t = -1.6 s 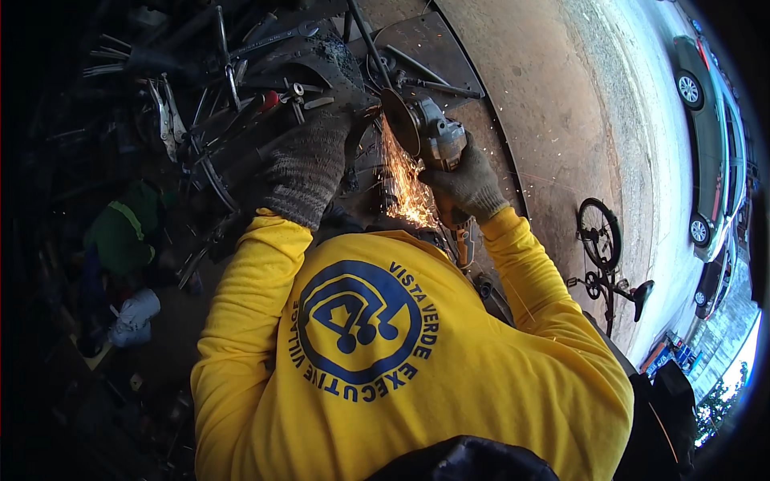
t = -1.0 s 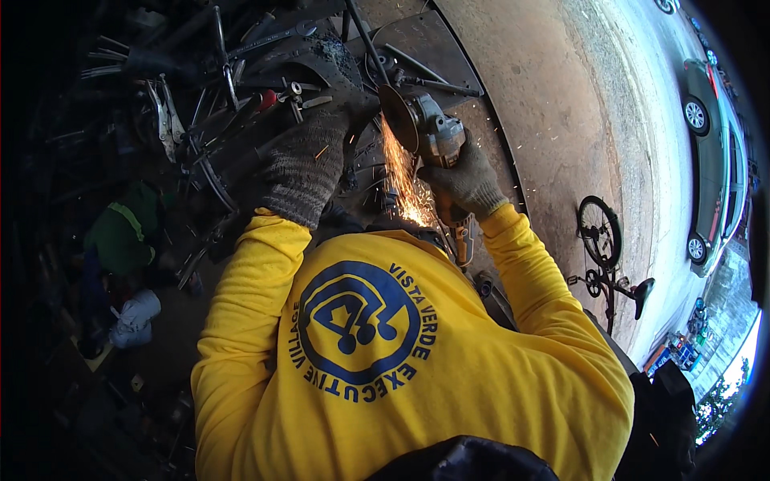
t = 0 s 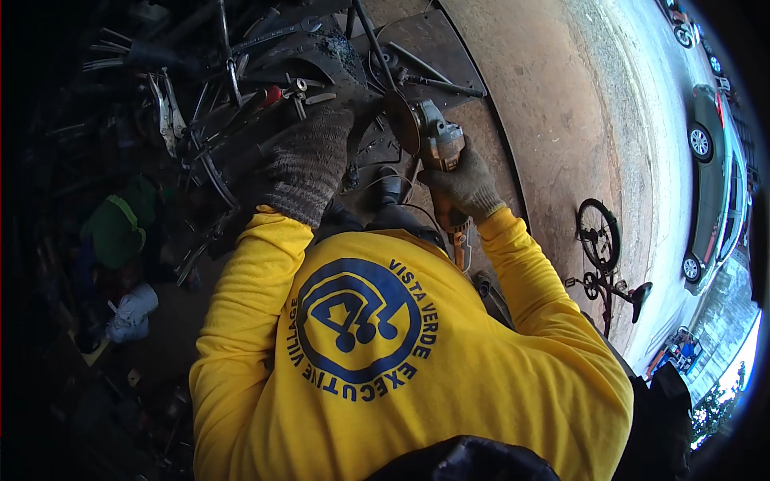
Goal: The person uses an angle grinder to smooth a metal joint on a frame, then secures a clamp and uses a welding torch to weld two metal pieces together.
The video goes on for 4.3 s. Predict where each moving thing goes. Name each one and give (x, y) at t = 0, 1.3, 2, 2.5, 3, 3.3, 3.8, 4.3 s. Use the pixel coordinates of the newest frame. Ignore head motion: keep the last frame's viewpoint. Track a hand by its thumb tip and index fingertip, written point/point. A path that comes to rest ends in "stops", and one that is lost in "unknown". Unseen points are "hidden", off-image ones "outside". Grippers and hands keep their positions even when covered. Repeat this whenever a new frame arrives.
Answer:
orange angle grinder: (442, 150) (449, 167) (446, 167) stops
left hand: (337, 133)/(342, 114) (343, 147)/(335, 131) (352, 148)/(340, 132) (344, 145)/(341, 131) (348, 144)/(346, 127) (338, 156)/(337, 134) (337, 143)/(336, 127) (336, 143)/(334, 125)
right hand: (421, 175)/(443, 135) (429, 190)/(458, 149) (425, 190)/(456, 146) stops

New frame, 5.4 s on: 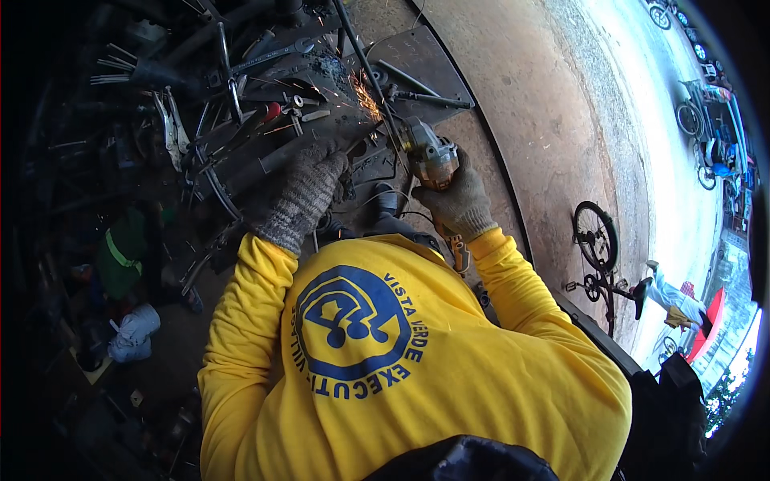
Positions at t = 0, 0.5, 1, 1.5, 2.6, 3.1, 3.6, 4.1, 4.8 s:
orange angle grinder: (434, 167) (434, 167) (434, 164) (434, 163) (447, 177) (446, 183) (463, 158) (484, 131) (454, 165)
short curved metal rod: (365, 135) (365, 134) (358, 130) (360, 132) (369, 138) (378, 126) (389, 141) hidden hidden
left hand: (344, 153)/(345, 150) (341, 153)/(338, 147) (337, 150)/(331, 139) (333, 154)/(339, 136) (339, 149)/(343, 137) (352, 153)/(357, 147) (361, 167)/(368, 156) (451, 230)/(440, 204) (403, 234)/(403, 205)
right hand: (417, 194)/(448, 144) (417, 194)/(448, 144) (417, 191)/(452, 140) (420, 191)/(448, 144) (428, 205)/(443, 158) (430, 213)/(437, 168) (447, 175)/(458, 133) (504, 113)/(483, 81) (480, 155)/(454, 137)

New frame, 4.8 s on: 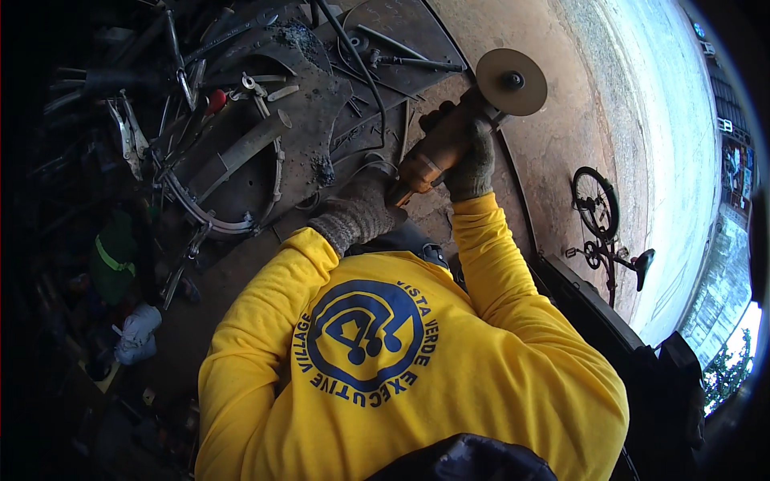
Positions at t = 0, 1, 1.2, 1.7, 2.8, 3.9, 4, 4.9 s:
orange angle grinder: (451, 138) (344, 214) hidden hidden (362, 161) (362, 161) (362, 161) hidden
short curved metal rod: hidden (284, 260) (284, 301) (282, 289) (184, 356) (331, 186) (324, 172) (275, 148)
left hand: (396, 213)/(394, 182) (303, 272)/(288, 265) (299, 314)/(289, 309) (297, 305)/(294, 299) (158, 361)/(148, 349) (196, 280)/(189, 247) (196, 273)/(191, 240) (252, 251)/(261, 203)
right hand: (480, 125)/(448, 105) (314, 144)/(335, 143) (304, 117)/(325, 102) (327, 124)/(344, 104) (394, 144)/(400, 126) (306, 230)/(309, 220) (305, 220)/(308, 212) (276, 213)/(277, 202)

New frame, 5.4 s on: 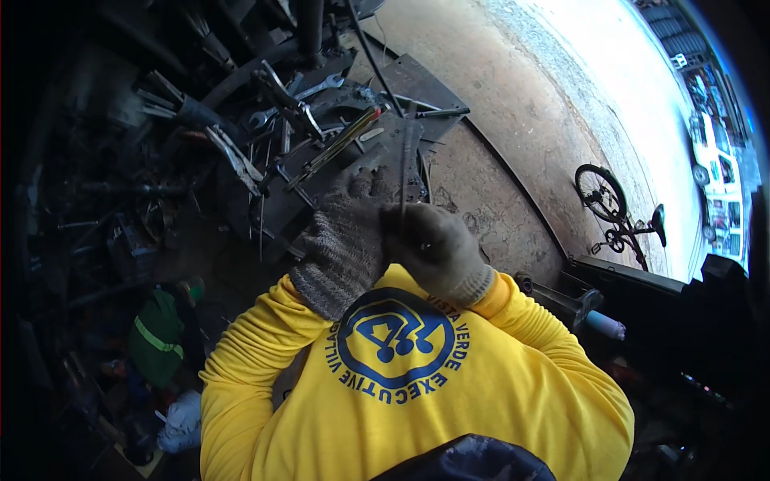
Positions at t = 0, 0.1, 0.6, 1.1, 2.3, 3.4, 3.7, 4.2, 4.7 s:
short curved metal rod: (404, 168) (380, 156) (327, 169) (314, 175) (410, 173) (373, 189) (368, 191) (376, 212) (384, 232)
left hand: (396, 219)/(399, 184) (401, 211)/(401, 178) (401, 219)/(402, 187) (369, 231)/(367, 202) (349, 254)/(345, 243) (352, 248)/(345, 232) (350, 248)/(344, 233) (366, 224)/(380, 203) (365, 209)/(376, 200)
right hand: (395, 241)/(390, 219) (391, 240)/(386, 219) (370, 242)/(369, 223) (361, 251)/(350, 218) (410, 224)/(404, 220) (377, 232)/(373, 232) (368, 233)/(364, 232) (365, 233)/(364, 226) (411, 225)/(405, 218)

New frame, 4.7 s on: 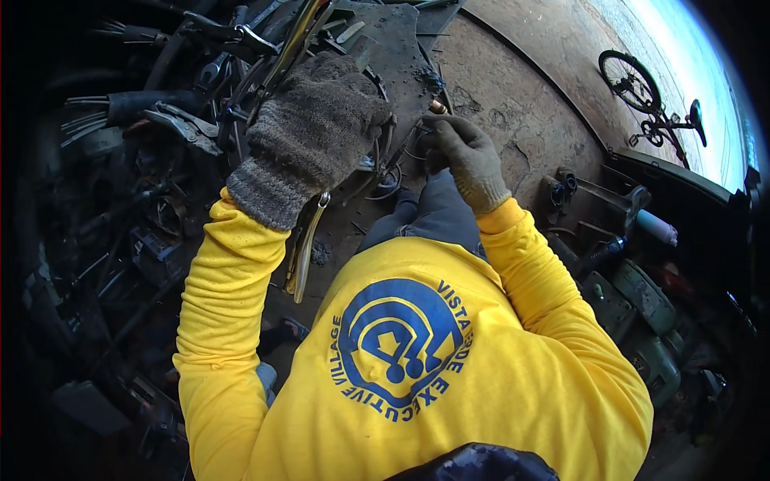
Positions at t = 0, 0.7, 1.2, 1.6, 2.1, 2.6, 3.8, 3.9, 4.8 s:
short curved metal rod: (401, 147) (367, 147) (362, 146) (359, 147) (366, 151) (367, 157) (377, 140) (370, 140) (377, 145)
left hand: (365, 123)/(377, 108) (359, 123)/(373, 106) (356, 130)/(367, 111) (357, 135)/(372, 115) (350, 131)/(363, 113) (358, 138)/(362, 114) (375, 132)/(379, 111) (369, 132)/(375, 111) (392, 142)/(393, 121)
right hand: (433, 129)/(424, 123) (377, 165)/(374, 155) (385, 155)/(376, 139) (368, 165)/(360, 152) (431, 128)/(414, 122) (402, 167)/(389, 156) (379, 153)/(377, 134) (376, 149)/(374, 131) (386, 154)/(381, 139)

